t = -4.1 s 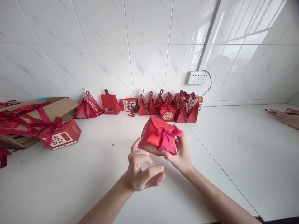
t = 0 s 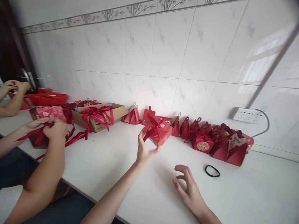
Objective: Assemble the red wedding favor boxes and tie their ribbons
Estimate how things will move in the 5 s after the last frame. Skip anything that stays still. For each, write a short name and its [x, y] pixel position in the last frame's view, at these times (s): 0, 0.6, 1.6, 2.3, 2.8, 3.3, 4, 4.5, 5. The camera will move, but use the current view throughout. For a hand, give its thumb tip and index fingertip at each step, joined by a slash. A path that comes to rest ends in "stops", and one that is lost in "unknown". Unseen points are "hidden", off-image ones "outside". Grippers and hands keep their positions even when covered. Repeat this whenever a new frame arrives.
red favor box with cream label and bow: [157, 131] [193, 156] [193, 160] stops
left hand: [159, 145]/[144, 129] [172, 150]/[172, 149] [183, 158]/[181, 155] [184, 157]/[180, 158] [187, 160]/[181, 161] [185, 156]/[178, 160] stops
right hand: [176, 178]/[174, 169] [205, 159]/[196, 151] [205, 159]/[203, 161] [204, 161]/[205, 166] [206, 159]/[206, 163] unknown

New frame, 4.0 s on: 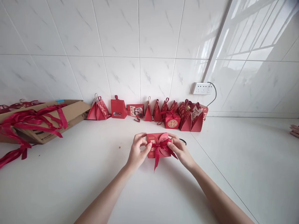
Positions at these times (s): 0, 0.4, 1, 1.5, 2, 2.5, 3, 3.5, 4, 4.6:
left hand: [150, 142]/[147, 148] [150, 142]/[146, 148] [151, 142]/[146, 148] [150, 140]/[147, 147] [149, 141]/[147, 147] [150, 140]/[147, 147] [149, 141]/[146, 148] [148, 140]/[146, 147] [162, 159]/[158, 163] [156, 153]/[152, 157]
right hand: [168, 141]/[168, 149] [168, 140]/[168, 150] [167, 141]/[170, 145] [168, 139]/[170, 146] [169, 140]/[171, 146] [168, 140]/[170, 146] [168, 140]/[172, 147] [160, 158]/[165, 131] [155, 160]/[171, 133] [157, 159]/[170, 133]

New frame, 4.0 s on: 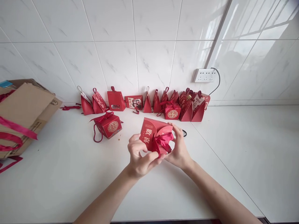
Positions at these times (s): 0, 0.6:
left hand: [161, 153]/[157, 157] [154, 147]/[150, 152]

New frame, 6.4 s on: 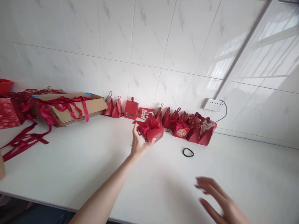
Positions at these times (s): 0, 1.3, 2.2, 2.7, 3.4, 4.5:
red favor box with cord handle and bow: [151, 130] [166, 148] [166, 145] stops
left hand: [153, 138]/[135, 123] [161, 145]/[155, 140] [160, 141]/[158, 146] [159, 141]/[156, 148] [160, 143]/[157, 148] [159, 141]/[156, 147]
right hand: [192, 193]/[187, 180] [175, 144]/[176, 153] [175, 143]/[176, 152] [177, 142]/[178, 150] [176, 144]/[177, 150] [176, 144]/[177, 147]

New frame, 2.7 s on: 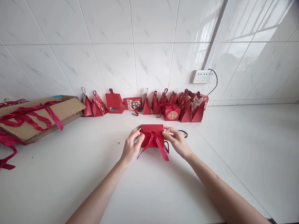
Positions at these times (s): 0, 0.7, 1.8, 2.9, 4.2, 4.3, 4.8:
left hand: [144, 134]/[141, 142] [145, 136]/[144, 142] [143, 134]/[141, 141] [153, 147]/[154, 148] stops
right hand: [164, 131]/[167, 138] [162, 132]/[167, 138] [163, 133]/[166, 135] [154, 149]/[167, 124] stops

